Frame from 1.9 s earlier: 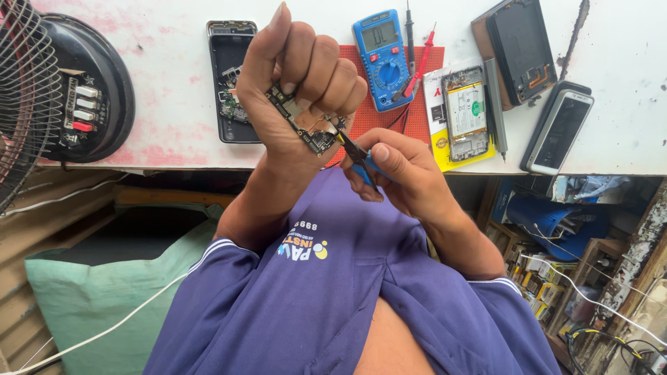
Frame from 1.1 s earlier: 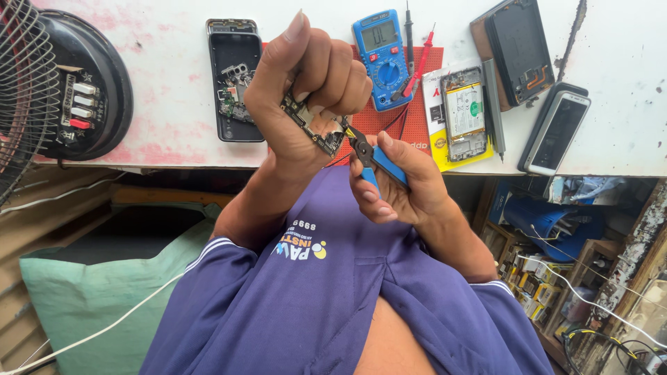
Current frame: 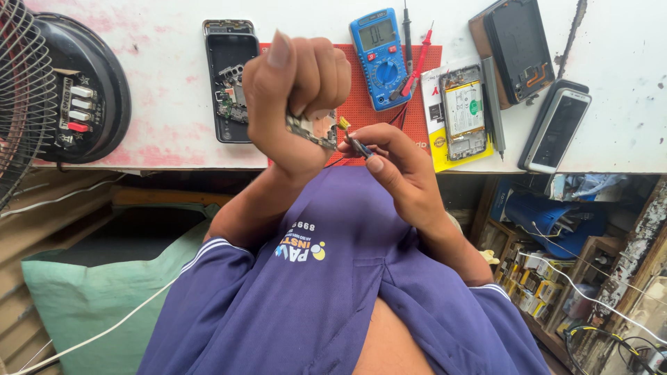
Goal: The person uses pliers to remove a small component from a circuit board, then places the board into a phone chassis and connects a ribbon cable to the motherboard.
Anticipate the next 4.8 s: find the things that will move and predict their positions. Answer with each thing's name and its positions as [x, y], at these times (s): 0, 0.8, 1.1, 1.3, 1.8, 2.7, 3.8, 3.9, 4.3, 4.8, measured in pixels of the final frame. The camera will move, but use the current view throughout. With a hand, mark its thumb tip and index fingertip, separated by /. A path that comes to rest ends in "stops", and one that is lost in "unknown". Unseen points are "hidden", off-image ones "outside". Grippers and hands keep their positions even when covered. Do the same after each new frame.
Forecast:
phone circuit board: [316, 127] [327, 141] [323, 135] [319, 138] [277, 122] [350, 145] [371, 144] [368, 141] [368, 116] [379, 118]
blue-handled pliers: [360, 148] [368, 143] [361, 142] [362, 150] [388, 141] [394, 120] [404, 112] [411, 111] [427, 137] [411, 142]
small yellow component: [344, 123] [348, 126] [347, 122] [350, 121] [382, 105] [474, 40] stops
left hand: [275, 47]/[293, 115] [312, 80]/[314, 127] [294, 60]/[303, 122] [272, 68]/[293, 121] [201, 31]/[246, 101] [348, 145]/[333, 151] [364, 150]/[371, 107] [360, 145]/[366, 109] [361, 126]/[357, 102] [372, 126]/[370, 109]
right hand: [370, 159]/[356, 138] [359, 153]/[359, 131] [370, 151]/[361, 138] [384, 150]/[356, 141] [414, 127]/[378, 126] [370, 145]/[389, 104] [377, 136]/[403, 94] [381, 128]/[409, 94] [412, 145]/[415, 118] [390, 144]/[420, 118]

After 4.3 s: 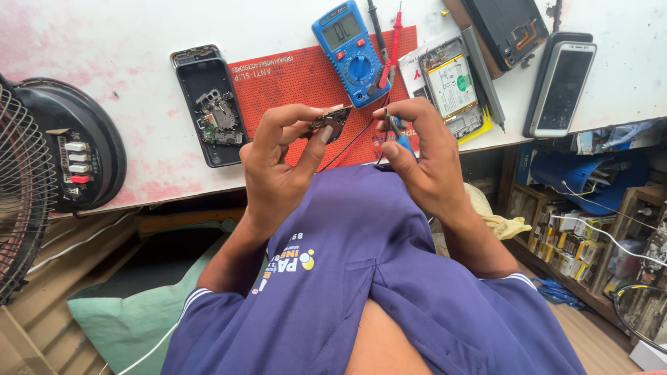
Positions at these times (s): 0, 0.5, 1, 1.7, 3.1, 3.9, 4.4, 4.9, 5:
phone circuit board: [331, 121] [340, 121] [343, 122] [342, 125] [349, 121] [350, 121] [350, 142] stops
blue-handled pliers: [397, 131] [382, 139] [381, 139] [378, 140] [378, 139] [382, 141] [381, 137] [379, 133] [380, 130]
left hand: [327, 131]/[316, 110] [337, 131]/[329, 115] [340, 135]/[332, 117] [340, 133]/[334, 116] [341, 138]/[335, 128] [342, 134]/[336, 131] [345, 141]/[339, 121] stops
right hand: [382, 142]/[383, 113] [362, 144]/[384, 113] [362, 146]/[384, 110] [359, 138]/[380, 113] [360, 141]/[376, 115] [368, 146]/[379, 119] [372, 131]/[382, 115] [372, 135]/[382, 115] [366, 133]/[382, 110]

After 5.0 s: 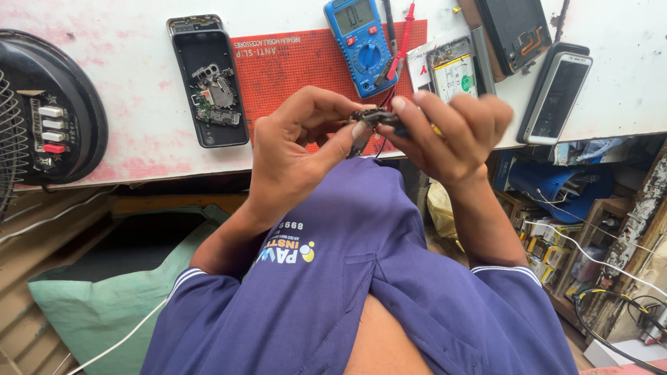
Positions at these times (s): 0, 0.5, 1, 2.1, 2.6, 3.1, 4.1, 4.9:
phone circuit board: [362, 131] [363, 112] [363, 115] [360, 147] [360, 137] [361, 119] [356, 142] [351, 150]
left hand: [356, 129]/[354, 109] [358, 123]/[357, 104] [358, 125]/[358, 106] [356, 147]/[362, 124] [359, 137]/[358, 116] [355, 131]/[356, 108] [359, 138]/[358, 111] [354, 136]/[359, 113]
right hand: [379, 124]/[400, 101] [372, 130]/[394, 97] [380, 130]/[392, 95] [388, 141]/[397, 113] [400, 122]/[396, 109] [371, 137]/[394, 101] [385, 132]/[401, 107] [386, 144]/[396, 114]

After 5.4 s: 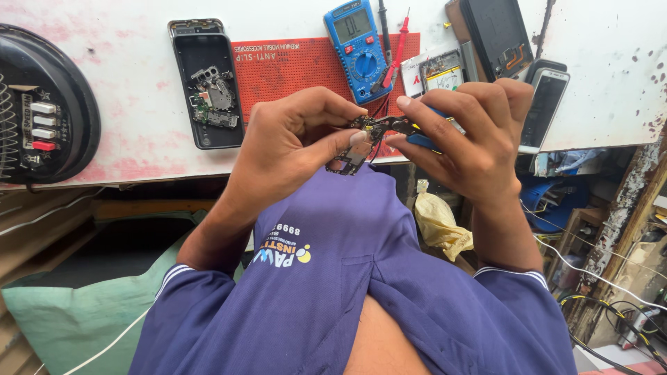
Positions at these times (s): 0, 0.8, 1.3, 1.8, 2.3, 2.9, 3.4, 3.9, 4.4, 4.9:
phone circuit board: [354, 148] [357, 147] [360, 151] [367, 148] [361, 118] [371, 98] [384, 125] [386, 136] stops
blue-handled pliers: [410, 128] [403, 132] [416, 131] [421, 124] [425, 143] [389, 168] [404, 156] [402, 156] [390, 153] [390, 152]
left hand: [357, 136]/[361, 117] [363, 136]/[367, 115] [356, 136]/[364, 120] [365, 131]/[373, 112] [352, 126]/[342, 94] [376, 140]/[367, 66] [387, 162]/[388, 108] [392, 163]/[395, 115] [388, 155]/[391, 104] [387, 164]/[391, 115]
right hand: [392, 141]/[401, 97] [384, 135]/[395, 105] [413, 137]/[401, 118] [418, 128]/[404, 112] [433, 138]/[399, 118] [385, 181]/[369, 151] [391, 164]/[400, 126] [393, 166]/[397, 132] [401, 165]/[399, 144] [399, 164]/[400, 140]

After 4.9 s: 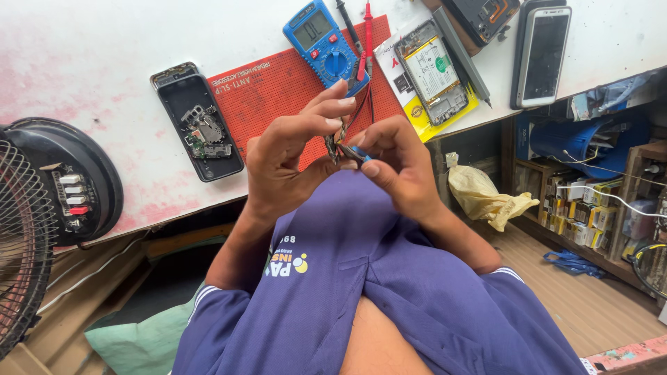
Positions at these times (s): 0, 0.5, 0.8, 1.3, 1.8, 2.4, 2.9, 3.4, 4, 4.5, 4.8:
left hand: [351, 169]/[334, 123] [351, 169]/[340, 119] [350, 167]/[338, 122] [351, 152]/[347, 121] [354, 162]/[345, 124] [347, 171]/[340, 125] [354, 160]/[351, 123] [349, 178]/[349, 127] [352, 176]/[348, 127] [353, 161]/[351, 121] [348, 173]/[351, 125]
right hand: [366, 165]/[366, 140] [370, 163]/[370, 146] [383, 157]/[367, 150] [363, 163]/[370, 138] [371, 163]/[367, 137] [386, 147]/[365, 151] [367, 161]/[370, 133] [379, 157]/[364, 146] [390, 149]/[369, 148] [365, 158]/[370, 128] [391, 141]/[368, 150]

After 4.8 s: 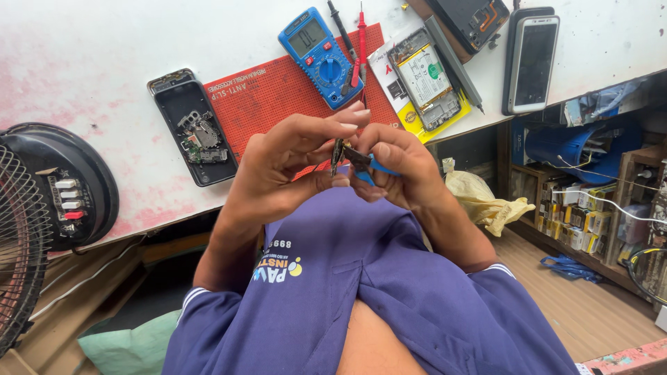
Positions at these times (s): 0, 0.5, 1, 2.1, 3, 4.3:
blue-handled pliers: [364, 164] [361, 146] [360, 160] [366, 156] stops
left hand: [345, 177]/[347, 130] [352, 166]/[350, 120] [347, 175]/[342, 129] [342, 181]/[352, 121] stops
right hand: [386, 146]/[364, 155] [363, 159]/[368, 131] [385, 147]/[362, 152] [382, 153]/[370, 145] [379, 153]/[372, 138] [379, 161]/[372, 143]

